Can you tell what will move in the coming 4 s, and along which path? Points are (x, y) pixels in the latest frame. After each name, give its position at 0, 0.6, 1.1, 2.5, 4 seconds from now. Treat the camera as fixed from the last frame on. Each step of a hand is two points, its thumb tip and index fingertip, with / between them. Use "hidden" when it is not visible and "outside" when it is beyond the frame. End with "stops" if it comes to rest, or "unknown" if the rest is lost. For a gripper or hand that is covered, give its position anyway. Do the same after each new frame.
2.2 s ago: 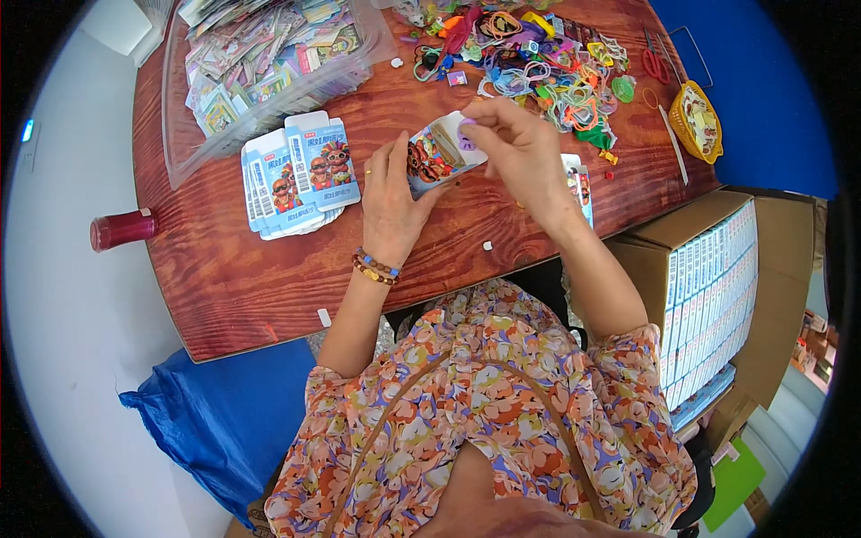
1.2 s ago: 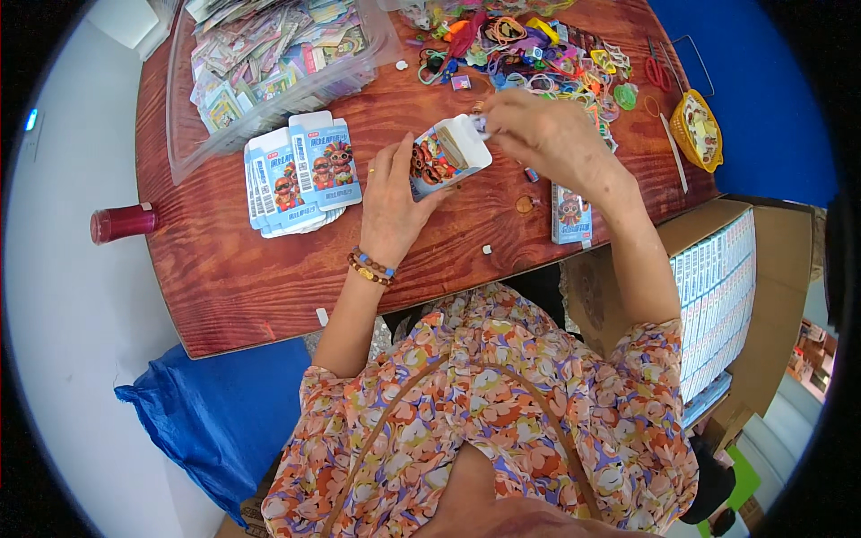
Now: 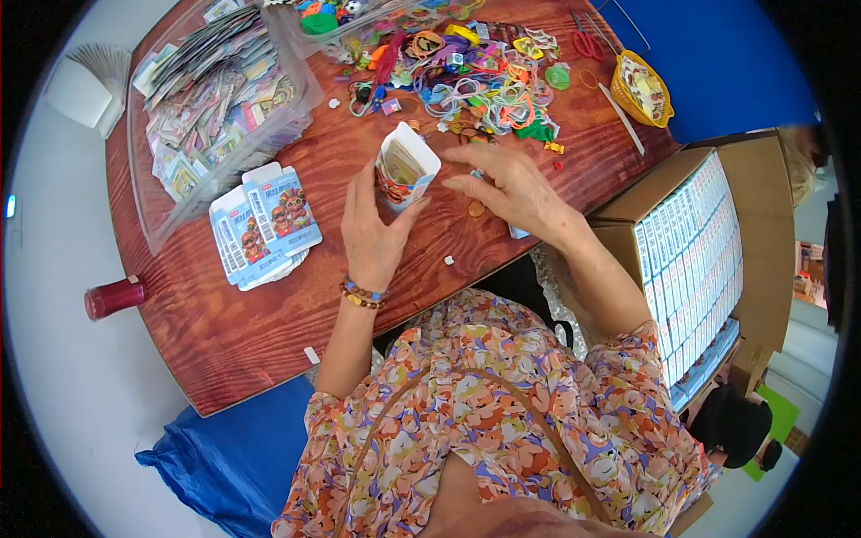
blue cartoon carton: (405, 168) (402, 175) (439, 167) (406, 223) (406, 223)
blue cartoon carton: (282, 210) (282, 210) (282, 210) (282, 210) (329, 194)
left hand: (418, 203)/(374, 164) (407, 214)/(361, 170) (434, 208)/(393, 159) (378, 216)/(323, 193) (344, 213)/(304, 192)
right hand: (455, 183)/(447, 153) (625, 79)/(624, 73) (642, 69)/(643, 69) (249, 142)/(252, 135) (348, 188)/(333, 168)

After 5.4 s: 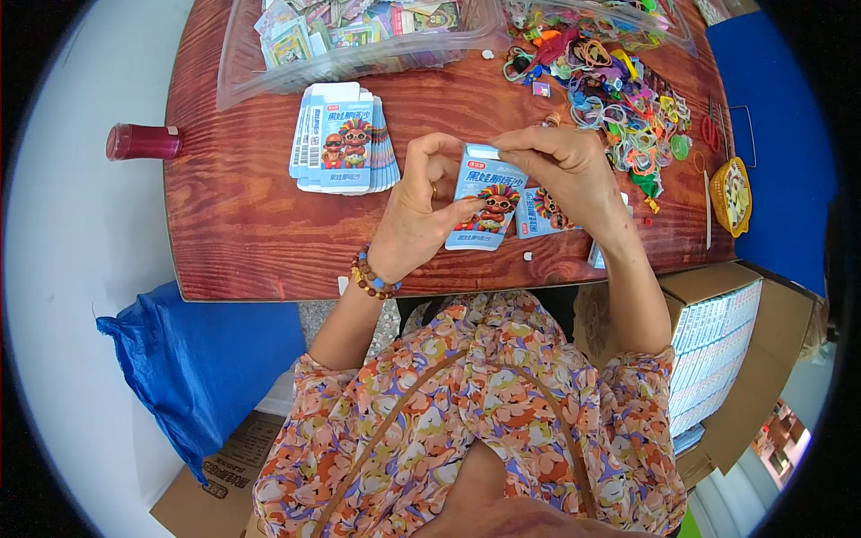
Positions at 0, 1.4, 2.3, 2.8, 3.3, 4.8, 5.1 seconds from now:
blue cartoon carton: (487, 196) (511, 153) (355, 154) (405, 133) (427, 133) (474, 148) (481, 154)
picture card in clear sleeve: hidden hidden hidden (396, 13) outside (476, 140) (480, 146)
small orange toy block: hidden hidden hidden hidden hidden (565, 137) (551, 153)
left hand: (479, 201)/(453, 145) (475, 177)/(432, 108) (396, 197)/(364, 138) (442, 176)/(385, 122) (450, 171)/(395, 119) (470, 182)/(439, 123) (474, 188)/(449, 128)
right hand: (509, 156)/(497, 145) (521, 133)/(498, 125) (333, 23)/(340, 17) outside outside (545, 136)/(548, 119) (543, 140)/(550, 128)

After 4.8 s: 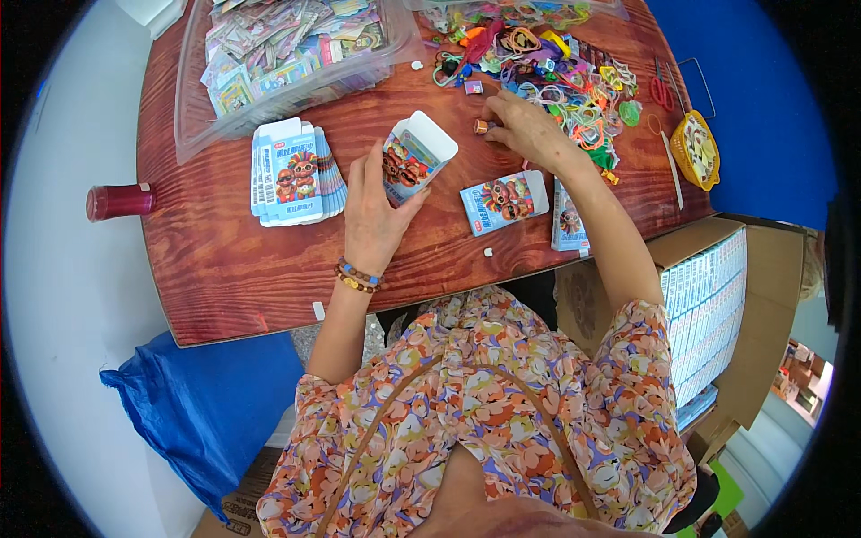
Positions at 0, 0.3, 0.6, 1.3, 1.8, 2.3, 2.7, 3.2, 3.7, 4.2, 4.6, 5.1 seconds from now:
blue cartoon carton: (416, 157) (423, 163) (422, 165) (364, 180) (365, 186) (368, 185) (377, 183) (386, 182) (398, 183) (400, 184) (394, 185) (418, 170)
picture card in clear sleeve: (418, 149) (423, 154) (425, 161) (366, 179) (368, 186) (371, 185) (380, 183) (390, 182) (402, 183) (403, 183) (397, 181) (421, 168)
small orange toy block: (482, 128) (470, 146) (459, 163) (434, 203) stops
small purple toy block: (474, 87) (474, 87) (474, 87) (474, 87) (474, 87) (474, 87) (473, 87) (512, 124) (504, 126) (496, 128) hidden hidden
left hand: (421, 190)/(380, 140) (426, 196)/(390, 143) (433, 199)/(391, 142) (394, 209)/(338, 170) (394, 215)/(340, 175) (398, 216)/(344, 172) (403, 214)/(349, 170) (410, 213)/(355, 167) (420, 215)/(369, 167) (419, 215)/(371, 169) (418, 216)/(368, 167) (432, 205)/(387, 149)
right hand: (490, 132)/(491, 115) (489, 136)/(495, 124) (493, 137)/(500, 121) (495, 131)/(503, 120) (496, 138)/(505, 126) (499, 136)/(499, 120) (478, 106)/(481, 93) (512, 97)/(497, 100) (491, 137)/(500, 120) (484, 137)/(488, 119) (494, 123)/(495, 113) (549, 87)/(553, 88)

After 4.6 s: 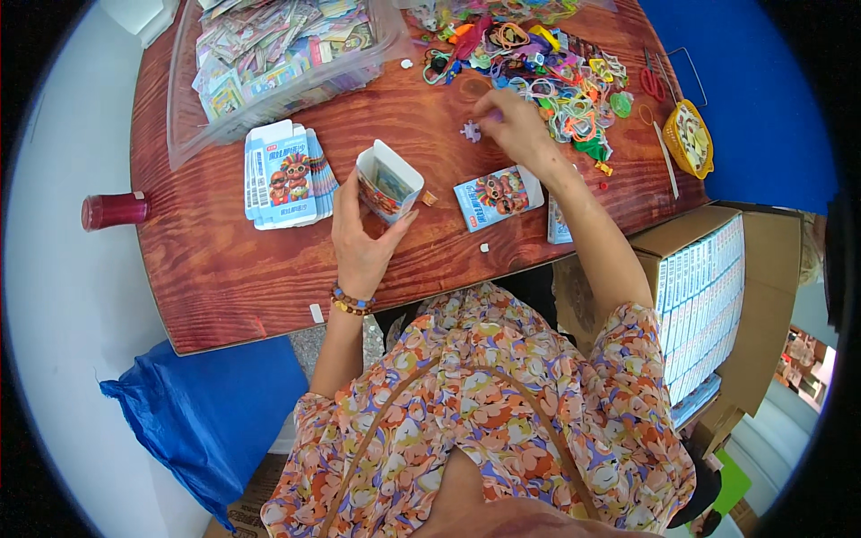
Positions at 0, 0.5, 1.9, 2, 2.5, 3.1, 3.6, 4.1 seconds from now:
blue cartoon carton: (387, 183) (411, 167) hidden hidden (440, 154) (439, 155) (434, 153) (412, 156)
picture card in clear sleeve: (390, 179) (414, 164) hidden hidden (442, 148) (442, 149) (428, 150) (415, 150)
pale purple plastic loop: hidden (524, 90) (524, 102) (534, 92) (509, 70) hidden hidden hidden
left hand: (413, 213)/(361, 165) (426, 202)/(379, 146) unknown
right hand: (487, 119)/(487, 108) (540, 80)/(544, 81) (540, 82)/(538, 89) (541, 79)/(539, 85) (536, 71)/(530, 81) (465, 123)/(465, 128) (452, 124)/(427, 95) (475, 76)/(471, 68)

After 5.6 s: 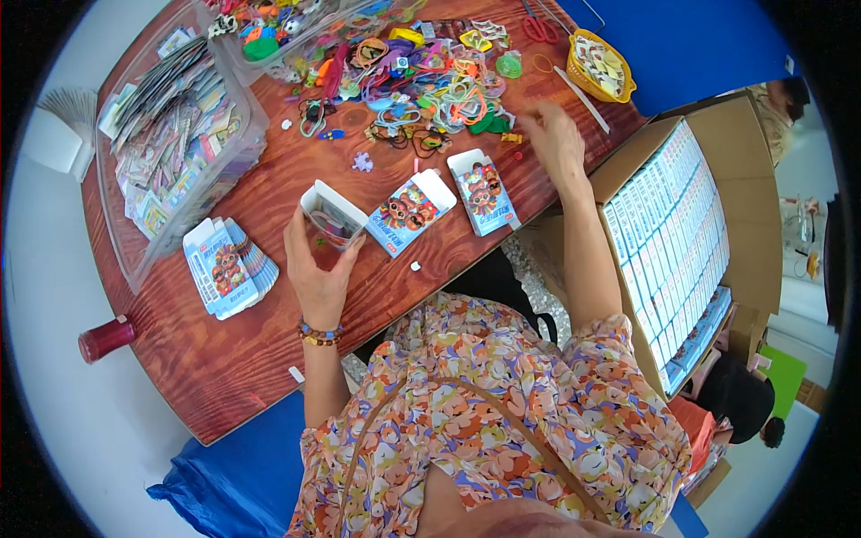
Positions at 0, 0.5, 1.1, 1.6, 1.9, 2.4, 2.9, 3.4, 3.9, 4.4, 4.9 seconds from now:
blue cartoon carton: (332, 218) (320, 222) (354, 205) (477, 170) (467, 196) (481, 198) (560, 225) (518, 215) (480, 210) (443, 202) (416, 197)
yellow basket of white sachets: hidden hidden hidden hidden (780, 333) (780, 333) (744, 313) (729, 295) (709, 242) (697, 191) (672, 150)
small cartoon picture piece: hidden hidden (619, 79) (520, 164) hidden hidden hidden hidden hidden hidden hidden
left hand: (360, 238)/(303, 200) (350, 242)/(298, 206) (374, 232)/(332, 186) (470, 207)/(440, 146) (463, 222)/(449, 166) (482, 234)/(464, 172) (548, 272)/(550, 201) (513, 259)/(504, 193) (482, 256)/(463, 189) (455, 249)/(425, 182) (427, 241)/(391, 180)
right hand: (526, 116)/(529, 111) (606, 70)/(613, 72) (610, 74)/(624, 78) (536, 163)/(542, 169) (523, 212)/(531, 203) (708, 363)/(708, 345) (723, 345)/(719, 315) (708, 331)/(704, 304) (694, 284)/(689, 260) (689, 232)/(680, 212) (676, 193)/(667, 176)

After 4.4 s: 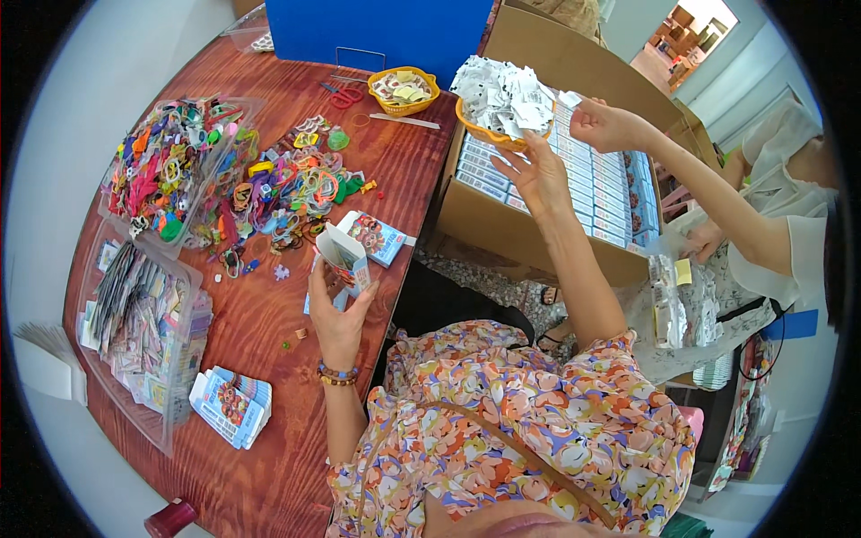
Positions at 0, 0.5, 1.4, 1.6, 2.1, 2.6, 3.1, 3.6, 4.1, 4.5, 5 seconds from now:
blue cartoon carton: (343, 260) (325, 269) (312, 279) (313, 280) (308, 289) (307, 290) (304, 293) (285, 312) (295, 299) (323, 288) (350, 269)
yellow basket of white sachets: (503, 102) (465, 96) (448, 96) (441, 96) (387, 125) (396, 133) stops
small white sachet: hidden hidden hidden hidden hidden (441, 125) (441, 125) (444, 129) (439, 128) (419, 155) (385, 204)
left hand: (373, 285)/(324, 255) (352, 293)/(302, 269) (341, 302)/(294, 281) (341, 302)/(294, 281) (334, 310)/(286, 289) (333, 312)/(286, 290) (332, 314)/(287, 295) (315, 323)/(267, 310) (327, 313)/(278, 299) (354, 305)/(300, 285) (370, 293)/(319, 263)
right hand: (526, 133)/(517, 128) (496, 119)/(489, 115) (475, 121)/(470, 117) (464, 120)/(461, 115) (414, 143)/(407, 139) (417, 150)/(412, 150) (410, 177)/(415, 171) (454, 121)/(454, 121) (449, 120)/(445, 117) (412, 210)/(409, 204) (398, 207)/(390, 202)

